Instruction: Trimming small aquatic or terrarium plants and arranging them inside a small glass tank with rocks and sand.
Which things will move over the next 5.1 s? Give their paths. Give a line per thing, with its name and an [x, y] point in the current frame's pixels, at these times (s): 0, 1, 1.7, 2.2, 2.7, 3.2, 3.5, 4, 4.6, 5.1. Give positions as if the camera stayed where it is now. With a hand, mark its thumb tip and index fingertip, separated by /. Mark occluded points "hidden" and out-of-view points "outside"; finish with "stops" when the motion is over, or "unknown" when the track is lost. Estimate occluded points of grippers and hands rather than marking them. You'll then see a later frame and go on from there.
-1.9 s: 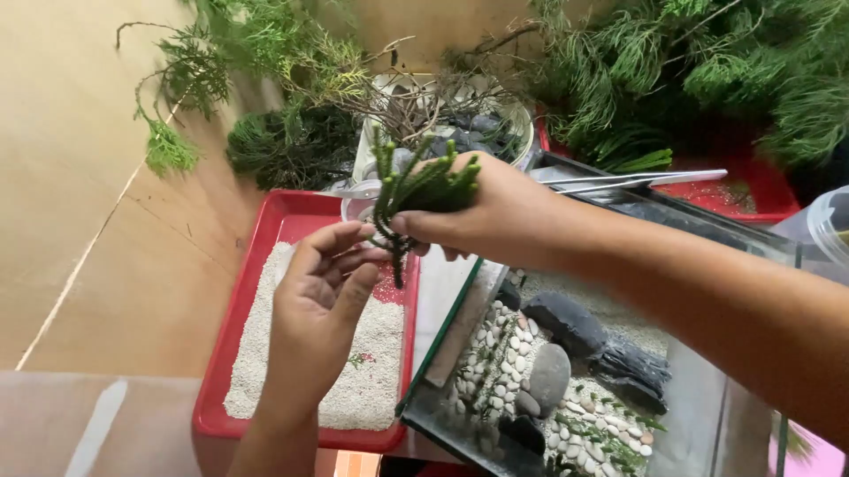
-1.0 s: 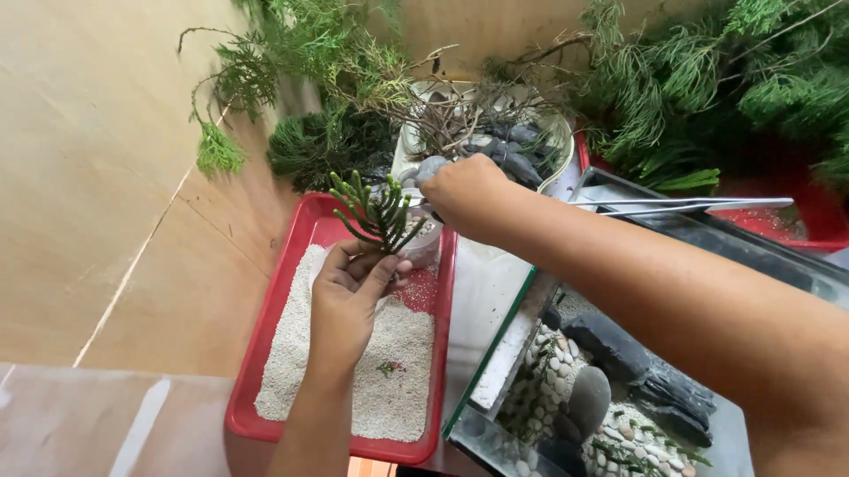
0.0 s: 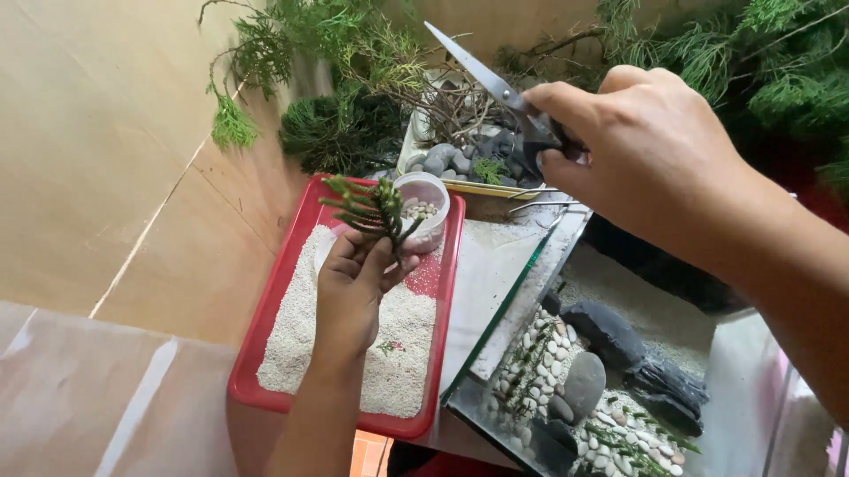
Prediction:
green conifer sprig: [373, 212] [371, 183] [380, 177] [377, 182] [384, 190] [396, 185] [441, 196] [367, 217] [364, 227] [382, 229]
black-handled scissors: [515, 101] [525, 191] [505, 247] [504, 251] [499, 254] [492, 257] [494, 242] [499, 238] [509, 221] [515, 228]
left hand: [388, 241]/[389, 235] [395, 236]/[391, 224] [403, 235]/[403, 224] [403, 241]/[397, 225] [406, 250]/[407, 232] [402, 248]/[403, 226] [410, 255]/[405, 215] [412, 246]/[405, 230] [434, 222]/[412, 225] [452, 223]/[433, 220]
right hand: [550, 156]/[532, 96] [576, 248]/[531, 192] [554, 285]/[528, 240] [552, 292]/[525, 249] [558, 290]/[526, 241] [547, 293]/[517, 245] [549, 281]/[517, 234] [551, 276]/[517, 231] [549, 270]/[521, 210] [550, 279]/[525, 224]

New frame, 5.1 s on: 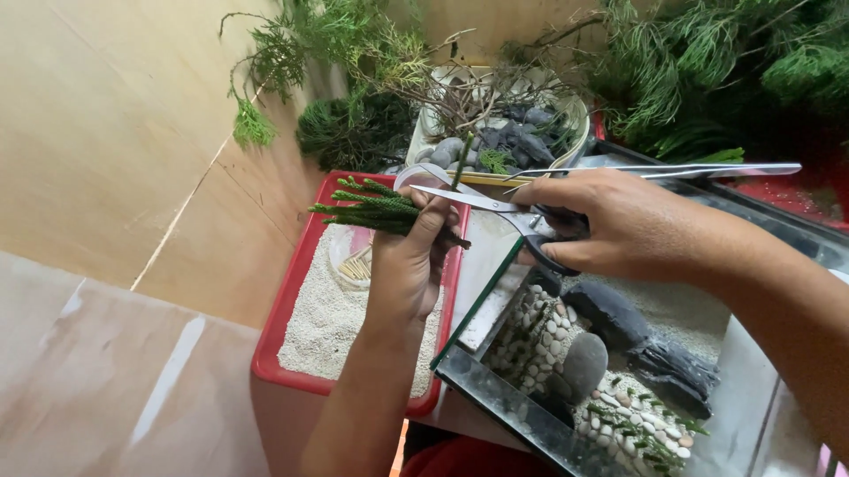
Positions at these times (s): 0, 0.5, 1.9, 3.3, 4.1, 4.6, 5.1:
green conifer sprig: [378, 212] [377, 213] [379, 214] [380, 215] [381, 222] [385, 219] [386, 234]
black-handled scissors: [501, 207] [499, 205] [499, 208] [499, 208] [492, 208] [438, 187] [413, 197]
left hand: [444, 205]/[426, 203] [449, 206]/[427, 205] [447, 209]/[430, 207] [448, 212]/[433, 209] [409, 214]/[429, 207] [337, 213]/[328, 204] [385, 179]/[380, 176]
right hand: [535, 254]/[513, 204] [528, 254]/[513, 204] [536, 253]/[512, 207] [543, 252]/[512, 203] [533, 246]/[506, 208] [476, 212]/[461, 192] [445, 224]/[443, 200]

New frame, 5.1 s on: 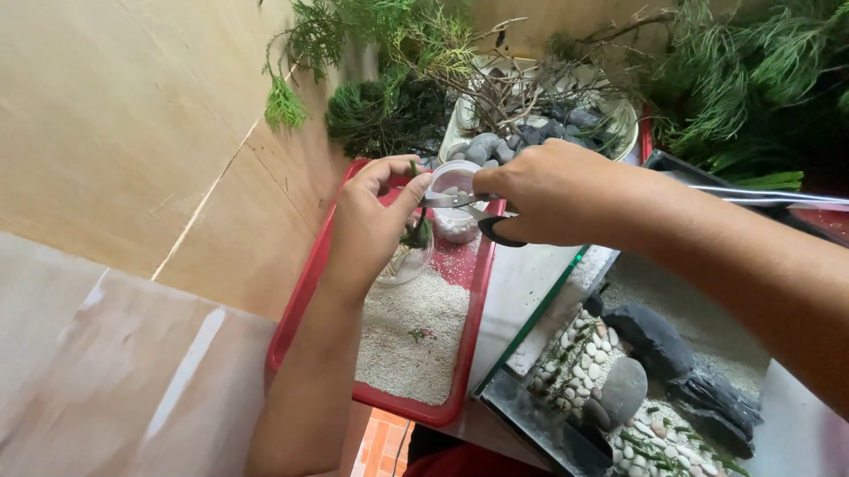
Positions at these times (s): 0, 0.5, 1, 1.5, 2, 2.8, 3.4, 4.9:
green conifer sprig: [417, 232] [440, 231] [473, 302] stops
black-handled scissors: [459, 200] [472, 196] [541, 185] [743, 168] [813, 160] outside outside [650, 69]
small green stem cutting: hidden hidden [444, 165] [503, 193] [537, 204] [567, 214] [591, 219] [591, 83]
left hand: [431, 179]/[425, 175] [438, 169]/[439, 173] [448, 163]/[446, 161] [500, 192]/[508, 176] [525, 220]/[512, 215] [554, 231]/[554, 218] [583, 240]/[586, 215] [588, 76]/[587, 68]
right hand: [492, 233]/[489, 206] [507, 220]/[510, 197] [599, 190]/[599, 196] [791, 224]/[771, 176] outside outside outside [660, 126]/[656, 73]

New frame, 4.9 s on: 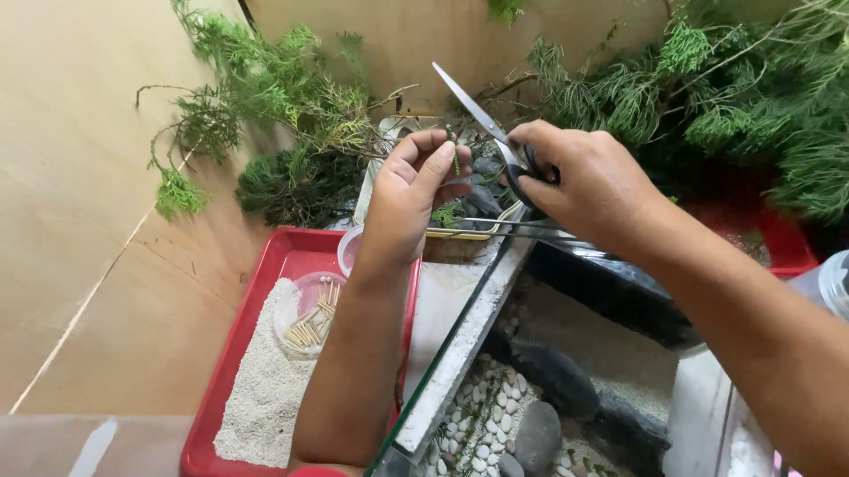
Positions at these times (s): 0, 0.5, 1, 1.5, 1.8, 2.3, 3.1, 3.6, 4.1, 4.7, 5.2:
black-handled scissors: [500, 136] [494, 137] [473, 165] [461, 178] [467, 164] [465, 159] [464, 169] stops
small green stem cutting: [454, 152] [413, 157] [416, 208] [416, 163] [433, 161] [436, 153] [435, 161] stops
left hand: [448, 147]/[449, 139] [404, 149]/[408, 144] [412, 217]/[412, 208] [415, 167]/[414, 158] [436, 165]/[437, 158] [430, 159]/[429, 153] stops
right hand: [520, 183]/[506, 139] [521, 188]/[508, 144] [509, 215]/[490, 173] [493, 234]/[481, 176] [493, 223]/[489, 161] [482, 219]/[481, 181] [487, 223]/[486, 170] [489, 222]/[488, 172] [492, 225]/[489, 172] [492, 225]/[490, 175] [497, 223]/[491, 179]

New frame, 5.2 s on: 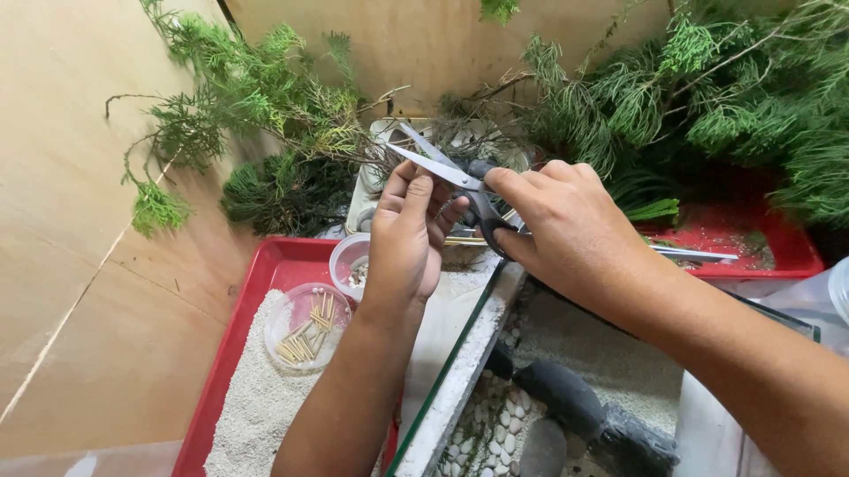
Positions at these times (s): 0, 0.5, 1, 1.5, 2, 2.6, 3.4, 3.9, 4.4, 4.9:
black-handled scissors: [466, 182] [468, 182] [485, 155] [467, 184] stops
right hand: [498, 235]/[492, 189] [501, 235]/[496, 194] [510, 212]/[511, 177] [495, 240]/[494, 187] [489, 242]/[492, 188] [491, 240]/[491, 183] [495, 235]/[494, 191] [497, 234]/[495, 199] [497, 235]/[497, 200] [504, 234]/[505, 203]

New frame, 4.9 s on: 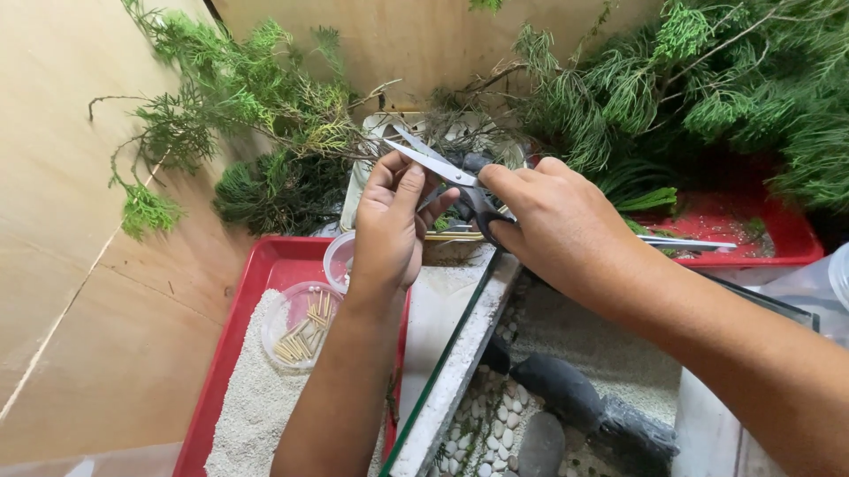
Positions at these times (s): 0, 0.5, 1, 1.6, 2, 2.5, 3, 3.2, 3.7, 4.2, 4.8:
black-handled scissors: [462, 179] [487, 140] [457, 181] [458, 178] [460, 178] [460, 177] [460, 177] [461, 177] [461, 180] [460, 179] [484, 151]
right hand: [497, 228]/[497, 197] [509, 197]/[512, 160] [487, 234]/[482, 182] [490, 234]/[487, 184] [490, 232]/[487, 183] [491, 230]/[488, 185] [495, 226]/[486, 186] [495, 229]/[487, 189] [495, 230]/[487, 189] [497, 232]/[492, 196] [502, 202]/[511, 175]

